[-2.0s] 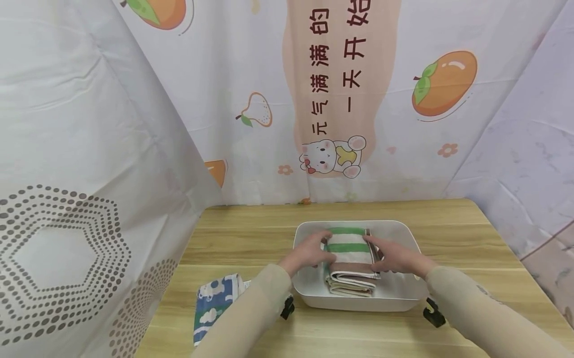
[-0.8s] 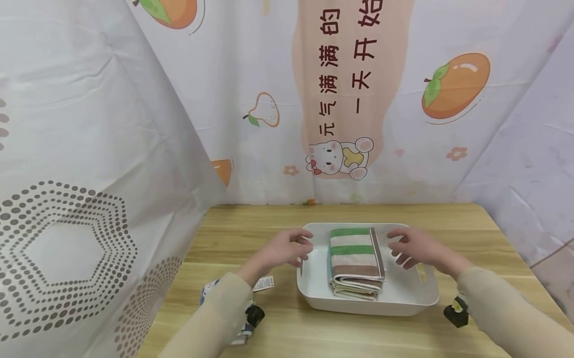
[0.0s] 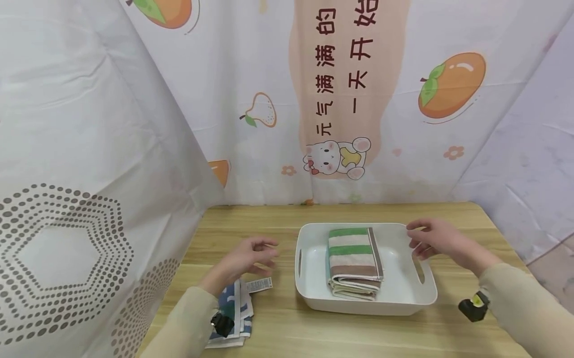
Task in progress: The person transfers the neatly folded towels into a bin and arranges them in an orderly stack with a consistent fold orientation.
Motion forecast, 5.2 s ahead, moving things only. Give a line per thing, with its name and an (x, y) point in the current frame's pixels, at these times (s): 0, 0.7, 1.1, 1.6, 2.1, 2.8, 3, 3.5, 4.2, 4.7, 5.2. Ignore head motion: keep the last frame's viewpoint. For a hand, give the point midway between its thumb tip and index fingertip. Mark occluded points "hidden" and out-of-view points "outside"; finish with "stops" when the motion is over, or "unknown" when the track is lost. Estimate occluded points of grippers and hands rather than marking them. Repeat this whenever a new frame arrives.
left hand: (275, 250) (250, 260) (242, 263) (229, 265) (215, 268) (201, 277) (200, 281) (202, 288) (203, 296) (208, 297) (212, 289)
right hand: (409, 234) (419, 242) (418, 251) stops

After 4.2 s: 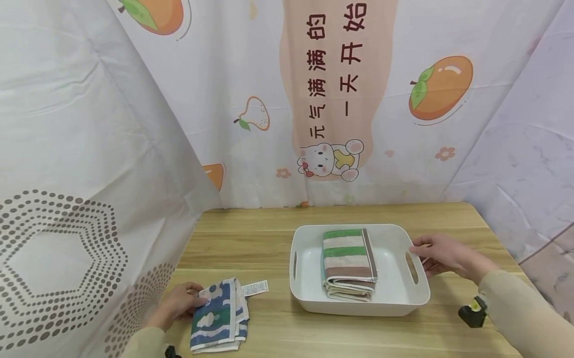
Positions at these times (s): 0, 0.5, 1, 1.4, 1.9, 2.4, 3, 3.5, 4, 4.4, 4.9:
blue patterned folded towel: (220, 315) (221, 315) (226, 311) (228, 307) (232, 300) (234, 287) (237, 264) (246, 248) (254, 233) (263, 226) (278, 220)
left hand: (198, 299) (203, 301) (208, 293) (214, 283) (222, 272) (223, 263) (227, 247) (236, 233) (242, 221) (251, 214) (268, 206)

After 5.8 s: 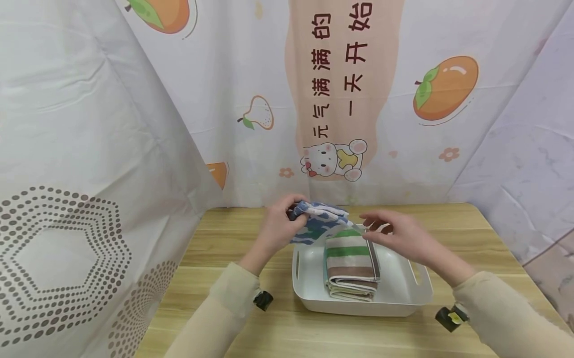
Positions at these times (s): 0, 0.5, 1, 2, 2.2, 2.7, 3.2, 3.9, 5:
blue patterned folded towel: (318, 222) (329, 227) (333, 233) (331, 240) (331, 240) (333, 240) (333, 239) (341, 236) (341, 238)
left hand: (306, 210) (318, 217) (323, 223) (319, 225) (319, 222) (317, 218) (314, 217) (316, 219) (325, 235)

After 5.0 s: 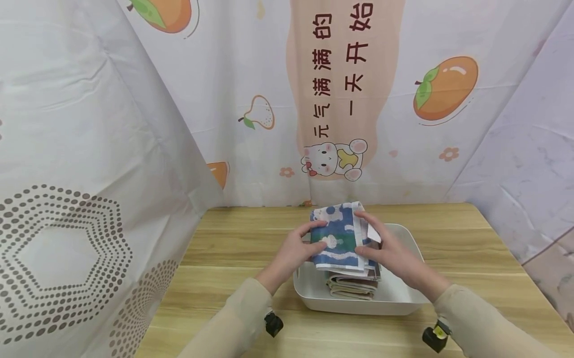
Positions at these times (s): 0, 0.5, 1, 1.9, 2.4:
blue patterned folded towel: (342, 237) (346, 240) (351, 243) (355, 251) (352, 254)
left hand: (326, 234) (332, 233) (339, 235) (341, 245) (339, 248)
right hand: (355, 231) (358, 235) (365, 237) (367, 247) (364, 251)

